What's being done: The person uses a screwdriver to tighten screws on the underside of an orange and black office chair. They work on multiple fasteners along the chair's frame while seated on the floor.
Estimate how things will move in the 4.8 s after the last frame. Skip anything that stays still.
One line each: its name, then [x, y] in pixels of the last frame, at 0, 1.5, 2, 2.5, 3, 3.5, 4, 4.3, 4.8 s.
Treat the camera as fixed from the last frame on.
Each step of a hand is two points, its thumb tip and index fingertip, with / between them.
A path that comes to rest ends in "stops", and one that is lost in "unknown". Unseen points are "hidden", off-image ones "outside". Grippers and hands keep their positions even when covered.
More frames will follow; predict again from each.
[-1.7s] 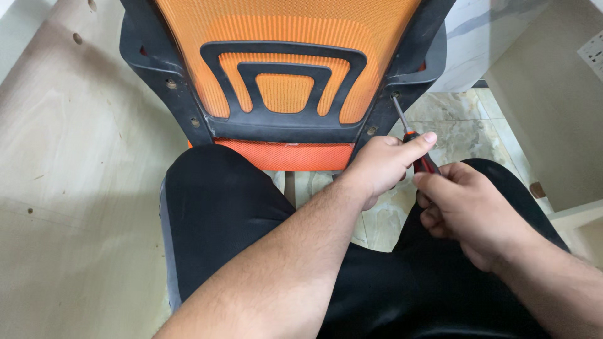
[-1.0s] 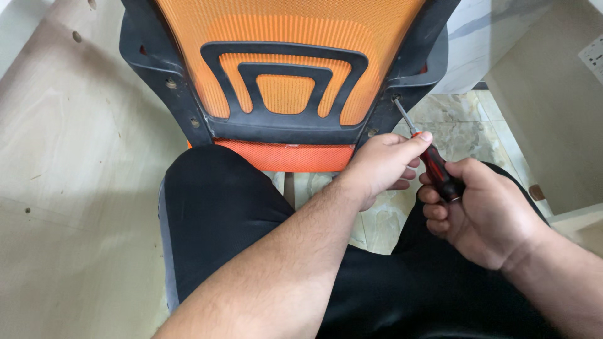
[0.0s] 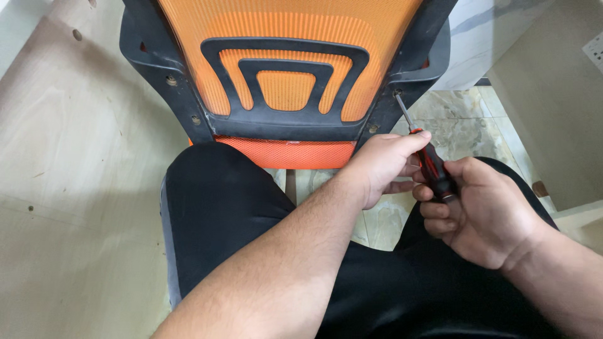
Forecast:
left hand: [429, 132]/[431, 153] [438, 137]/[424, 159] [435, 138]/[418, 156] [433, 135]/[418, 156] [433, 136]/[417, 157] [434, 140]/[417, 157] [436, 139]/[421, 162] [430, 141]/[427, 166] [431, 132]/[425, 158]
right hand: [444, 164]/[422, 176] [452, 167]/[433, 183] [427, 179]/[425, 189] [428, 172]/[428, 190] [423, 177]/[421, 183] [429, 174]/[424, 190] [427, 169]/[426, 186] [426, 172]/[416, 188] [433, 158]/[416, 172]

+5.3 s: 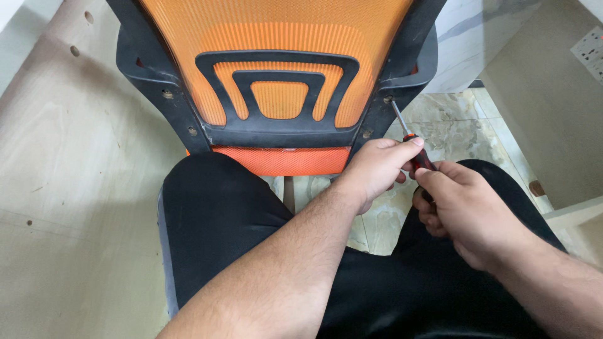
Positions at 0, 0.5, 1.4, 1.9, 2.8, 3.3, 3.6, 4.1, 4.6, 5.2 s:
red and black screwdriver: [416, 152] [418, 155] [416, 153] [414, 154] [413, 155] [412, 154] [412, 154] [412, 150] [427, 136] [391, 132]
orange and black office chair: [279, 90] [279, 90] [279, 90] [279, 90] [279, 90] [279, 90] [279, 90] [279, 90] [279, 90] [309, 93]
left hand: [420, 142]/[418, 165] [422, 140]/[419, 161] [423, 139]/[419, 159] [423, 139]/[421, 164] [420, 139]/[412, 165] [419, 140]/[413, 164] [416, 137]/[413, 161] [416, 133]/[411, 158] [417, 139]/[419, 137] [332, 137]/[326, 141]
right hand: [421, 170]/[414, 183] [435, 168]/[422, 187] [436, 169]/[413, 186] [414, 174]/[416, 188] [421, 179]/[420, 188] [416, 177]/[415, 184] [417, 167]/[412, 182] [411, 168]/[409, 178] [423, 153]/[421, 161] [399, 153]/[400, 163]

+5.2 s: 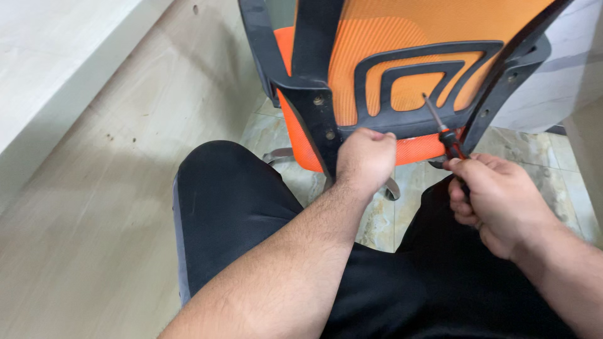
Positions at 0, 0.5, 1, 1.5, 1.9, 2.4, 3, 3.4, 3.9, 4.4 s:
red and black screwdriver: [449, 143] [378, 159] [389, 161] [401, 163] [414, 167] [422, 170] [423, 163] [431, 169] [427, 175] [428, 175]
orange and black office chair: [396, 87] [386, 98] [374, 92] [377, 92] [377, 91] [376, 88] [379, 87] [375, 86] [379, 89] [379, 89]
left hand: [391, 137]/[382, 142] [331, 145]/[311, 135] [334, 139]/[306, 133] [350, 126]/[329, 132] [368, 128]/[334, 138] [372, 127]/[343, 144] [376, 121]/[342, 138] [384, 123]/[360, 146] [411, 148]/[416, 158] [412, 147]/[417, 159]
right hand: [453, 164]/[451, 173] [398, 168]/[401, 189] [412, 175]/[403, 193] [424, 179]/[415, 190] [422, 185]/[426, 192] [437, 177]/[417, 192] [434, 188]/[438, 188] [436, 194]/[438, 195] [428, 194]/[429, 192] [432, 183]/[426, 189]

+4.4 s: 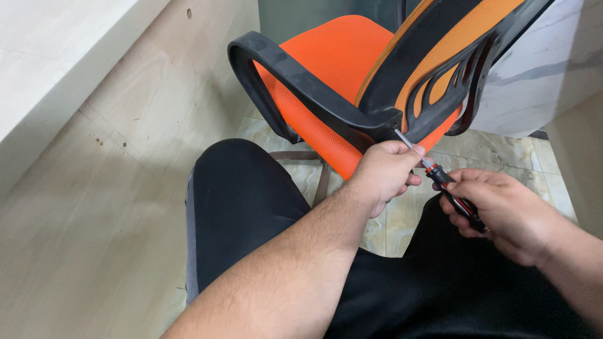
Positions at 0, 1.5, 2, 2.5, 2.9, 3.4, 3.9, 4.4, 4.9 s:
red and black screwdriver: [438, 176] [400, 161] [400, 164] [398, 168] [399, 170] [395, 167] [391, 167] [400, 164] [403, 161]
left hand: [421, 149]/[425, 160] [385, 135]/[392, 148] [383, 133]/[386, 153] [381, 131]/[387, 150] [384, 131]/[389, 150] [380, 136]/[383, 149] [375, 134]/[382, 144] [357, 131]/[327, 136] [368, 128]/[361, 155]
right hand: [443, 183]/[437, 189] [417, 175]/[408, 184] [419, 174]/[410, 179] [418, 172]/[406, 185] [413, 169]/[383, 176] [415, 166]/[398, 179] [414, 173]/[396, 186] [421, 164]/[405, 180] [420, 165]/[408, 158]

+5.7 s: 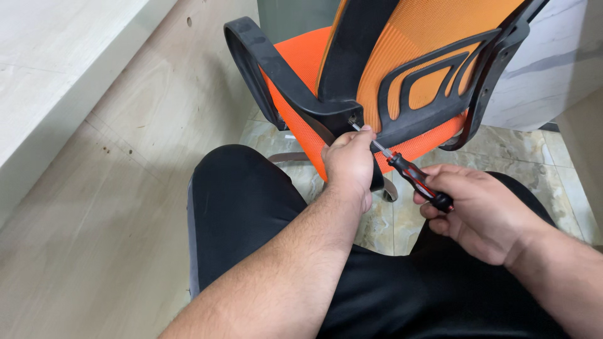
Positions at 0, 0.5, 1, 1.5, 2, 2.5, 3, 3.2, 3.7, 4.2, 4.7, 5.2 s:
red and black screwdriver: [400, 165] [404, 159] [406, 158] [399, 160] [395, 161] [389, 156] [383, 160] [389, 159] [389, 158] [392, 156] [395, 156] [403, 156]
left hand: [368, 126]/[375, 140] [367, 121]/[373, 140] [379, 125]/[383, 150] [380, 131]/[386, 152] [380, 135]/[387, 149] [375, 133]/[384, 143] [374, 131]/[382, 143] [377, 134]/[379, 150] [383, 137]/[381, 152] [371, 136]/[367, 151] [362, 135]/[350, 141] [367, 134]/[357, 145]
right hand: [430, 177]/[418, 179] [435, 166]/[418, 169] [439, 154]/[418, 169] [432, 166]/[412, 181] [425, 168]/[410, 181] [411, 158]/[404, 179] [403, 161]/[388, 174] [402, 164]/[405, 161] [404, 184]/[406, 174] [402, 181]/[410, 172] [422, 167]/[420, 179] [414, 176]/[421, 167]

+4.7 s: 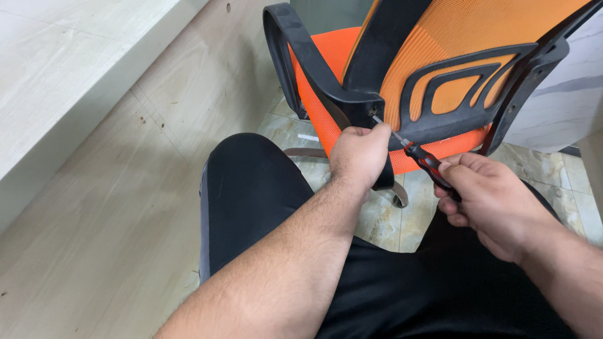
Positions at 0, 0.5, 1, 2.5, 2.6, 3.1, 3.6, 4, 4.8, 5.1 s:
left hand: [387, 131]/[372, 136] [392, 131]/[379, 141] [392, 127]/[377, 135] [409, 132]/[414, 149] [409, 130]/[414, 146] [410, 135]/[413, 148] [410, 138]/[409, 155] [416, 140]/[412, 160] [419, 137]/[411, 155] [414, 138]/[411, 153]
right hand: [444, 169]/[441, 180] [436, 176]/[443, 168] [433, 171]/[431, 172] [456, 168]/[436, 183] [447, 169]/[436, 181] [448, 176]/[430, 187] [452, 174]/[435, 185] [429, 187]/[429, 176] [447, 177]/[436, 189] [444, 172]/[437, 176]

